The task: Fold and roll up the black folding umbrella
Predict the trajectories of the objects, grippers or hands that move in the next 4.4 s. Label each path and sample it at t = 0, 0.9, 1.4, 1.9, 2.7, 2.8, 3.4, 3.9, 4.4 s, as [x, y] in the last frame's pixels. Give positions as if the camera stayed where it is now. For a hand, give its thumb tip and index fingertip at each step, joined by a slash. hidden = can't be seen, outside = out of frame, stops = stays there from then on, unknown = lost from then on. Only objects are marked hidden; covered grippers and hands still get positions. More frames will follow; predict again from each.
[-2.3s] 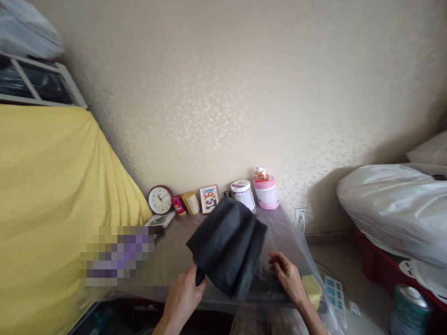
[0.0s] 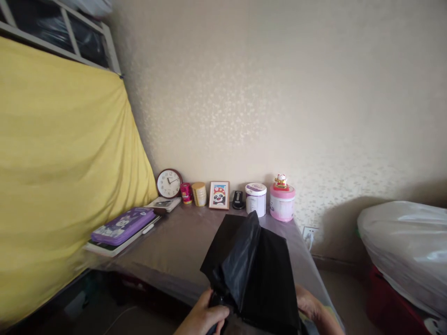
black folding umbrella: [250, 272] [250, 280] [247, 280] [246, 278] [245, 281] [246, 280] [246, 276] [243, 275] [246, 279]
left hand: [227, 310]/[227, 307] [227, 313]/[222, 285] [230, 316]/[225, 283] [229, 319]/[225, 283] [227, 320]/[226, 282] [226, 322]/[227, 286] [231, 319]/[226, 280] [230, 320]/[231, 284] [230, 322]/[230, 285]
right hand: [278, 300]/[272, 293] [291, 307]/[294, 315] [257, 249]/[248, 245] [243, 251]/[227, 245] [232, 241]/[226, 242] [228, 242]/[223, 244] [224, 250]/[222, 253] [230, 266]/[226, 266] [240, 239]/[237, 235]

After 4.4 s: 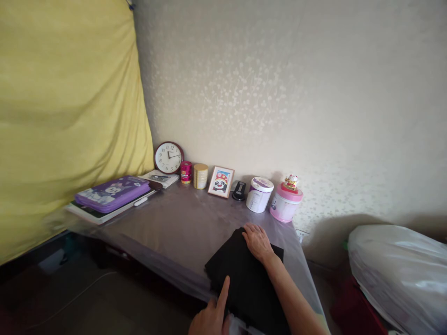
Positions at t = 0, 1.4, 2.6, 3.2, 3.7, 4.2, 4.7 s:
left hand: [224, 317]/[226, 279] [224, 310]/[225, 277] [232, 321]/[233, 283] [230, 322]/[232, 286] [230, 320]/[228, 282] [230, 321]/[227, 292] [229, 318]/[223, 284]
right hand: [242, 234]/[239, 229] [282, 275]/[270, 272] [232, 245]/[227, 244] [232, 263]/[227, 263] [241, 240]/[237, 237] [207, 276]/[212, 284] [266, 238]/[259, 233]

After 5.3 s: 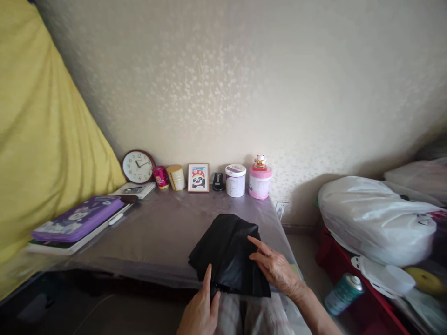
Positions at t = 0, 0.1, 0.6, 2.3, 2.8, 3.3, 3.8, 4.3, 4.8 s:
right hand: [260, 258]/[249, 259] [260, 257]/[252, 261] [234, 230]/[229, 229] [220, 233]/[215, 231] [209, 235]/[208, 233] [229, 226]/[224, 225] [264, 249]/[254, 242] [262, 258]/[249, 252] [246, 238]/[236, 234]

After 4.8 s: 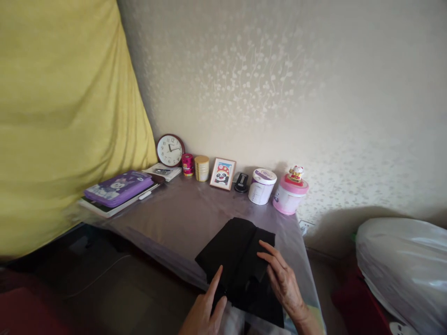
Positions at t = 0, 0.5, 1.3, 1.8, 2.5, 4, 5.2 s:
left hand: [223, 293]/[220, 269] [225, 311]/[220, 272] [221, 311]/[231, 277] [221, 307]/[225, 274] [222, 307]/[223, 275] [219, 299]/[218, 271] [221, 306]/[224, 272]
right hand: [269, 265]/[257, 256] [234, 239]/[226, 236] [225, 241]/[221, 242] [224, 243]/[221, 243] [246, 238]/[241, 232] [278, 278]/[265, 273] [226, 240]/[222, 239]

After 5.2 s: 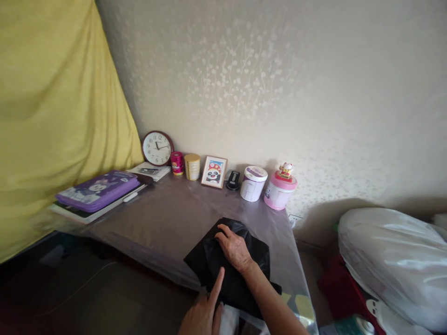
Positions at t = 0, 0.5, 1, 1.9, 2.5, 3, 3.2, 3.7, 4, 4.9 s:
left hand: [217, 305]/[218, 271] [217, 305]/[217, 272] [215, 306]/[216, 273] [215, 302]/[214, 270] [215, 298]/[213, 268] [217, 291]/[211, 267] [217, 294]/[212, 269] [221, 305]/[217, 277] stops
right hand: [219, 238]/[215, 238] [224, 256]/[218, 251] [238, 229]/[233, 224] [274, 266]/[266, 253] [265, 272]/[256, 267] [259, 255]/[252, 251] [245, 241]/[238, 238] [221, 240]/[216, 240] [221, 241]/[216, 241] [227, 263]/[220, 260]

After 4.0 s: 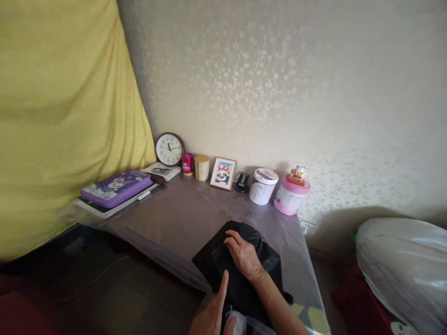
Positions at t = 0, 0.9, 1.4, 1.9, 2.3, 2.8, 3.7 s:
left hand: [230, 316]/[224, 275] [228, 313]/[228, 277] [228, 311]/[226, 276] [224, 303]/[221, 271] [224, 300]/[221, 270] [225, 300]/[221, 269] [231, 311]/[225, 280]
right hand: [229, 244]/[225, 243] [236, 267]/[229, 264] [243, 237]/[238, 230] [285, 251]/[277, 243] [283, 280]/[268, 265] [274, 275]/[263, 269] [240, 245]/[233, 242]

